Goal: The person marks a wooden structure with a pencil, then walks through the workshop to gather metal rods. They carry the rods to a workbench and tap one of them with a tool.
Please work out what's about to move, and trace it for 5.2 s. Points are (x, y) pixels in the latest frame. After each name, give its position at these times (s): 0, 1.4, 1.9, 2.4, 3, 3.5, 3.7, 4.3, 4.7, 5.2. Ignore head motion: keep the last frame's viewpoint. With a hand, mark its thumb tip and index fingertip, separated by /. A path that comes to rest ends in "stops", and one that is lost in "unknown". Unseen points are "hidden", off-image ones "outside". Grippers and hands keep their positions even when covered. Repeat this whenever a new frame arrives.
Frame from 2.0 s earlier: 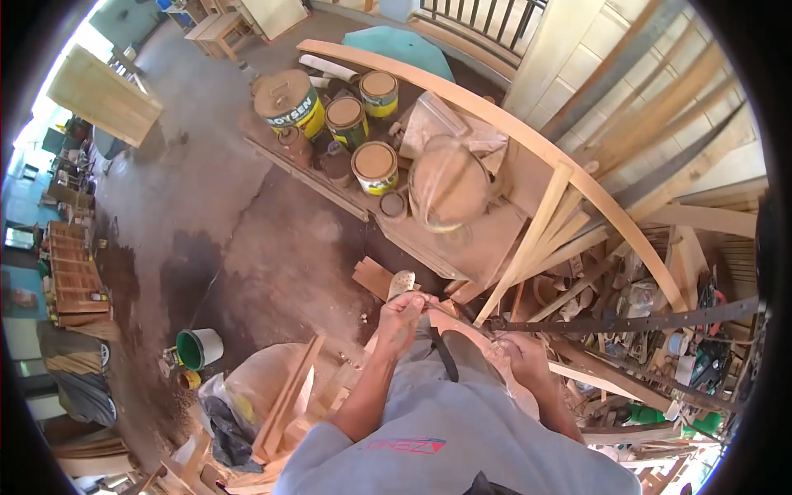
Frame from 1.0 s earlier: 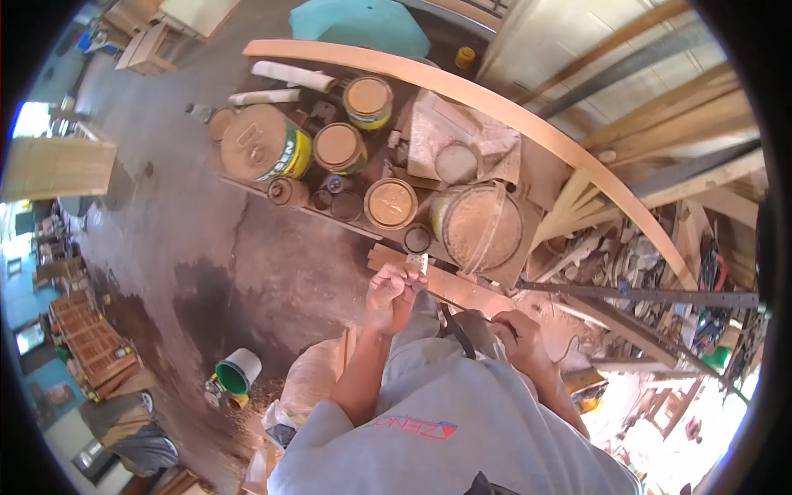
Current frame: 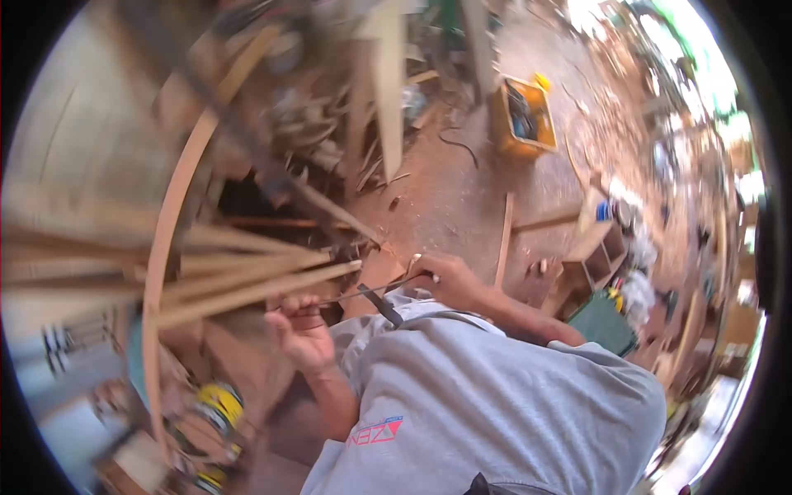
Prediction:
single thin metal rod: (369, 291) (550, 58) (497, 21) outside hidden hidden hidden hidden hidden hidden
bundle of thin metal rods: hidden hidden hidden hidden hidden hidden hidden (227, 53) (231, 45) (222, 37)
long pink and white rod package: hidden (370, 5) (370, 5) (370, 5) (340, 22) (338, 20) outside outside (362, 0) outside
left hand: (275, 313)/(282, 290) (518, 20)/(516, 20) (501, 6)/(500, 8) (296, 5)/(294, 11) (262, 37)/(263, 41) (257, 37)/(257, 37) (243, 44)/(240, 49) (198, 46)/(185, 53) (195, 55)/(184, 63) (183, 35)/(178, 45)
right hand: (415, 282)/(417, 277) (554, 66)/(549, 63) (527, 48)/(519, 43) (477, 3)/outside outside (415, 0)/outside (404, 6)/outside (406, 4)/outside (401, 3)/outside outside

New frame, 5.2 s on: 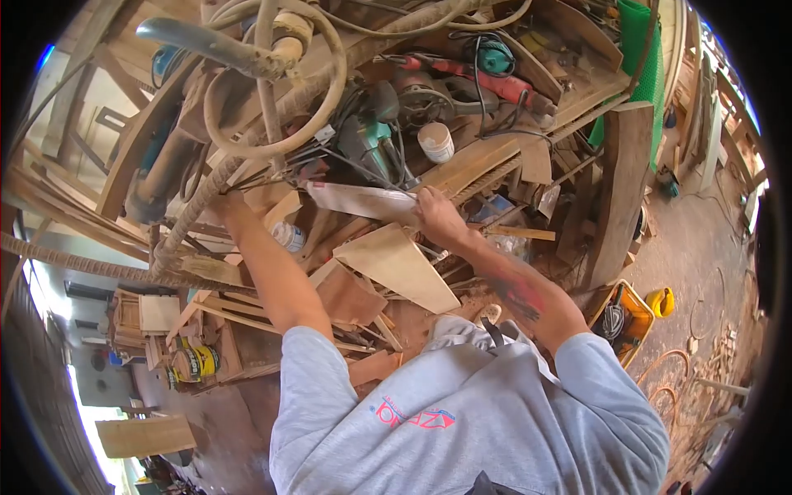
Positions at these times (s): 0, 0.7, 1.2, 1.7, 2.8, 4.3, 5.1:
bundle of thin metal rods: (262, 183) (420, 221) (628, 291) (674, 426) hidden hidden hidden
left hand: (219, 189)/(220, 192) (298, 173)/(294, 171) (641, 253)/(645, 237) (661, 445)/(662, 439) unknown
right hand: (417, 206)/(423, 200) (512, 207)/(517, 205) (589, 312)/(595, 327) (648, 445)/(649, 438) (701, 453)/(696, 450) unknown

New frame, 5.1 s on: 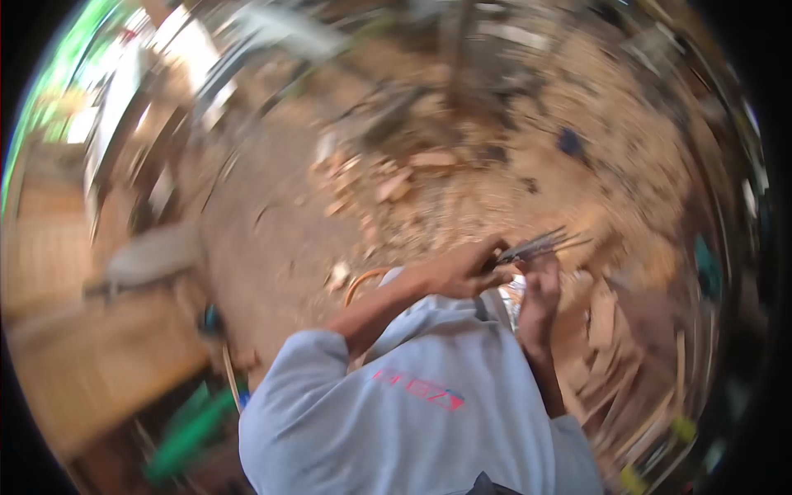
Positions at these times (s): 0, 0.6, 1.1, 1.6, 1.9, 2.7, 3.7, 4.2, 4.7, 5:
single thin metal rod: hidden hidden (669, 129) (702, 139) (711, 126) (700, 57) hidden (715, 76) stops
bundle of thin metal rods: (520, 251) (640, 211) (661, 120) (690, 114) (699, 110) (690, 45) hidden (709, 66) stops
left hand: (511, 272)/(510, 256) (623, 203)/(617, 208) (656, 116)/(651, 122) (690, 118)/(687, 118) (700, 111)/(696, 112) (693, 51)/(693, 52) unknown
right hand: (537, 268)/(537, 240) (652, 202)/(646, 198) (691, 141)/(688, 143) (716, 157)/(714, 158) (719, 131)/(718, 134) (672, 152)/(673, 157) (725, 97)/(723, 98) unknown

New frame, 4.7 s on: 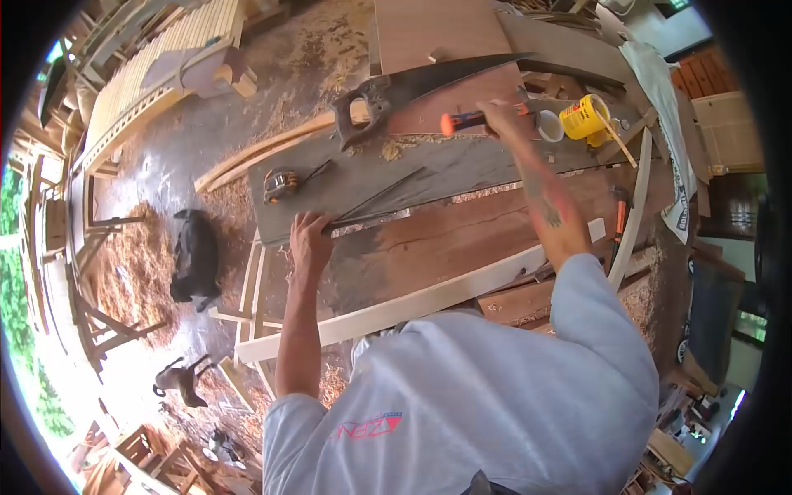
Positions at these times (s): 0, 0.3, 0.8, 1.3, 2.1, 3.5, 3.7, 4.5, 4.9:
bundle of thin metal rods: (346, 222) (355, 216) (339, 218) (339, 221) (341, 214) (336, 213) (336, 214) (340, 205) (329, 195)
orange and blue claw hammer: (489, 116) (507, 193) (453, 212) (453, 202) (449, 201) (457, 210) (450, 218) (453, 212) (456, 212)
left hand: (331, 222)/(331, 216) (336, 215)/(339, 208) (327, 222)/(327, 213) (326, 227)/(325, 218) (325, 222)/(326, 214) (321, 222)/(316, 214) (326, 221)/(323, 214) (333, 215)/(330, 210) (330, 199)/(327, 185)
right hand: (479, 103)/(483, 112) (500, 188)/(507, 166) (453, 216)/(459, 182) (455, 214)/(452, 178) (452, 214)/(447, 180) (456, 215)/(455, 184) (454, 218)/(451, 189) (453, 224)/(449, 195) (454, 221)/(457, 190)

